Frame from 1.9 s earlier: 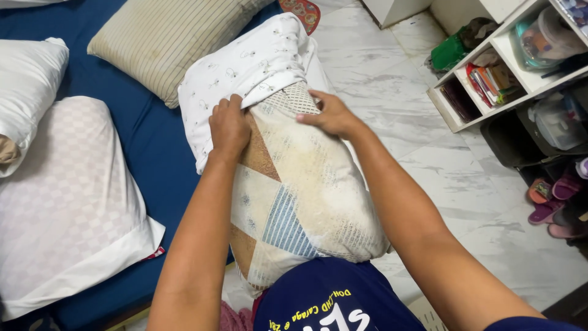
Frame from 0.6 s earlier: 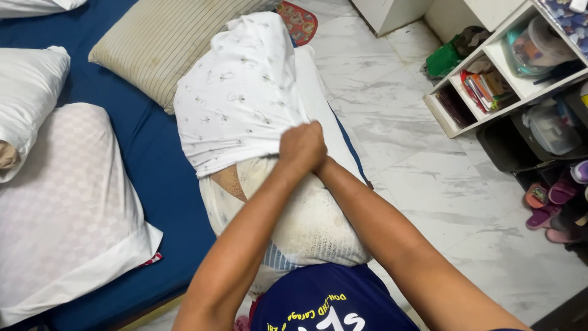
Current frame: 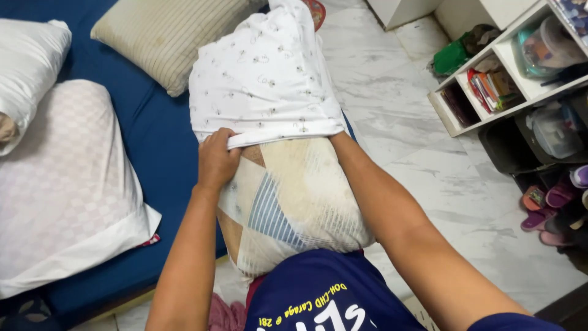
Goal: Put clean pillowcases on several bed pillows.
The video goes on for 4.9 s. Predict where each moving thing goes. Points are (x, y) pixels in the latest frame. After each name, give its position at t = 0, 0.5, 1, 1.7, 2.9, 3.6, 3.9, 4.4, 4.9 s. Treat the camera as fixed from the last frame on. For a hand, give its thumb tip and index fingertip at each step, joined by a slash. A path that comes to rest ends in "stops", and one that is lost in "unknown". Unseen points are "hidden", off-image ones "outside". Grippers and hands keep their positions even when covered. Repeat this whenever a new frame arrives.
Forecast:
beige patchwork pillow: (287, 179) (300, 195) (312, 177) (292, 173) (280, 195) (284, 204) (290, 200) (301, 206) (302, 203)
white bee-print pillowcase: (262, 83) (262, 101) (265, 95) (262, 84) (243, 89) (262, 94) (274, 95) (274, 104) (273, 99)
left hand: (240, 148)/(236, 134) (259, 192)/(258, 184) (278, 150)/(280, 136) (210, 152)/(213, 141) (254, 175)/(255, 167) (227, 117)/(212, 102) (225, 110)/(225, 107) (223, 120)/(225, 116) (235, 163)/(242, 158)
right hand: (289, 119)/(293, 105) (315, 121)/(315, 110) (269, 213)/(279, 193) (219, 172)/(240, 144) (264, 174)/(264, 158) (236, 185)/(238, 168) (250, 194)/(251, 176) (326, 92)/(331, 80) (354, 122)/(358, 124)

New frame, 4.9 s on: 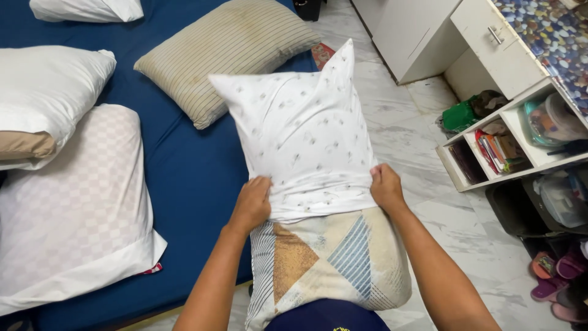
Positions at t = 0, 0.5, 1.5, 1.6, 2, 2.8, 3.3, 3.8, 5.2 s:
beige patchwork pillow: (322, 239) (314, 242) (323, 241) (320, 243) (314, 237) (308, 231) (320, 233) (334, 245) (317, 274)
white bee-print pillowcase: (303, 138) (276, 132) (284, 140) (281, 141) (278, 141) (290, 139) (297, 145) (308, 149) (289, 172)
left hand: (264, 194)/(270, 190) (302, 137)/(288, 115) (340, 193)/(332, 196) (340, 189)/(331, 193) (335, 185)/(328, 190) (254, 191)/(247, 183) (244, 209)/(246, 204) (264, 206)/(270, 205) (251, 264)/(257, 247)
right hand: (374, 166)/(378, 168) (307, 172)/(309, 176) (346, 183)/(341, 180) (349, 173)/(345, 173) (338, 167)/(342, 179) (360, 179)/(358, 172) (266, 302)/(256, 248) (270, 253)/(269, 214) (337, 258)/(333, 241)

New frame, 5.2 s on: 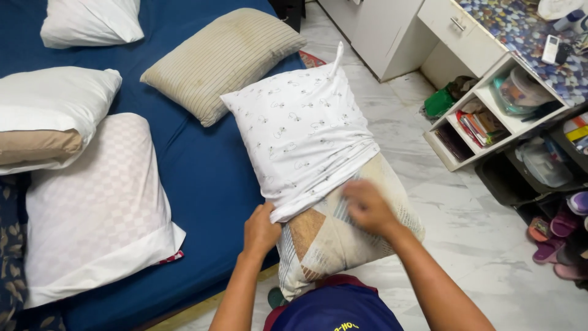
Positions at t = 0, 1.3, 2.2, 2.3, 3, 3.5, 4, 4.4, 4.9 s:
beige patchwork pillow: (335, 221) (325, 215) (335, 183) (330, 194) (365, 213) (375, 156) (356, 145) (346, 145) (342, 136)
white bee-print pillowcase: (299, 133) (338, 131) (328, 116) (325, 123) (327, 138) (341, 107) (323, 92) (316, 90) (305, 87)
left hand: (275, 220)/(279, 205) (409, 177)/(406, 175) (304, 176)/(294, 170) (292, 185)/(282, 179) (321, 210)/(323, 208) (326, 162)/(315, 162) (295, 176)/(286, 161) (283, 145)/(272, 132) (287, 136)/(280, 133)
right hand: (351, 204)/(346, 190) (368, 176)/(367, 178) (367, 112)/(359, 106) (362, 121)/(361, 110) (386, 167)/(384, 155) (355, 230)/(354, 209) (360, 168)/(343, 162) (351, 167)/(332, 162) (336, 162)/(323, 157)

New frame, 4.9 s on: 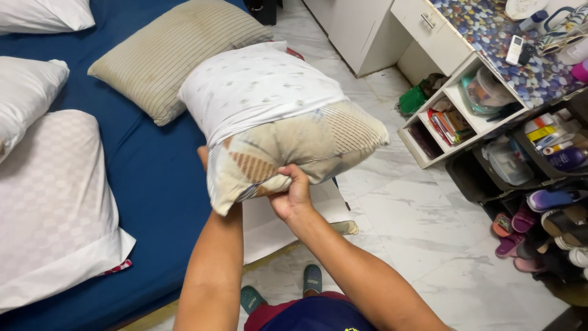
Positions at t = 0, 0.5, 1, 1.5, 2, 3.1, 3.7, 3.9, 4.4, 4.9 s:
beige patchwork pillow: (294, 140) (273, 123) (265, 123) (262, 120) (263, 119) (259, 127) (249, 108) (255, 110) (256, 105) (266, 111)
white bee-print pillowcase: (257, 87) (242, 77) (239, 78) (231, 76) (225, 77) (213, 86) (188, 84) (197, 82) (196, 78) (219, 83)
left hand: (239, 139)/(232, 135) (225, 154)/(211, 145) (242, 158)/(227, 146) (242, 171)/(224, 159) (231, 194)/(211, 188) (210, 184)/(185, 181) (184, 157)/(164, 159) (191, 157)/(171, 159) (188, 155)/(167, 154) (270, 165)/(276, 144)
right hand: (283, 168)/(272, 162) (257, 155)/(251, 150) (244, 157)/(238, 150) (243, 154)/(241, 146) (252, 152)/(250, 145) (223, 165)/(223, 160) (253, 188)/(240, 156) (243, 191)/(231, 157) (241, 189)/(234, 154) (239, 171)/(235, 153)

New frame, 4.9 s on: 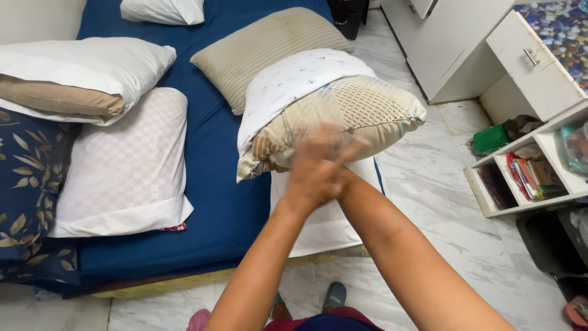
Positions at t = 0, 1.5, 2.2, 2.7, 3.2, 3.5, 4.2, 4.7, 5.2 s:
beige patchwork pillow: (335, 112) (357, 177) (415, 190) (307, 241) (371, 226) (344, 240) (333, 233) hidden hidden
white bee-print pillowcase: (299, 78) (307, 118) (314, 137) (316, 141) (320, 143) (319, 145) (317, 137) (225, 172) (218, 180)
left hand: (335, 160)/(348, 140) (354, 220)/(370, 212) (384, 210)/(383, 207) (414, 213)/(417, 210) (343, 230)/(330, 207) (283, 231)/(282, 222) (269, 172)/(268, 174) (167, 215)/(163, 222) (221, 212)/(210, 194)
right hand: (297, 163)/(297, 146) (426, 192)/(427, 168) (388, 199)/(404, 190) (401, 195)/(388, 192) (437, 195)/(452, 182) (430, 219)/(426, 215) (383, 141)/(387, 131) (274, 196)/(288, 186) (253, 212)/(259, 191)

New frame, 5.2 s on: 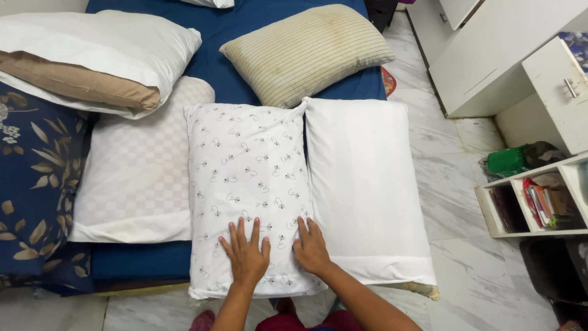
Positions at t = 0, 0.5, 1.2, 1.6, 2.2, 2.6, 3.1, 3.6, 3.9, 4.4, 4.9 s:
beige striped pillow: (305, 53) (305, 53) (314, 38) (311, 44) (332, 57) (343, 99) (361, 171) (367, 179) (367, 179) hidden hidden
left hand: (266, 240)/(256, 220) (290, 158)/(287, 154) (290, 97)/(269, 97) (277, 101)/(277, 104) (355, 128)/(353, 130) (384, 171)/(385, 173) (419, 274)/(404, 279) (263, 282)/(259, 295) outside outside outside
right hand: (297, 241)/(302, 218) (331, 166)/(341, 147) (336, 145)/(345, 127) (334, 147)/(343, 129) (347, 122)/(352, 118) (389, 135)/(368, 136) (424, 202)/(412, 196) (294, 263)/(281, 245) outside outside outside

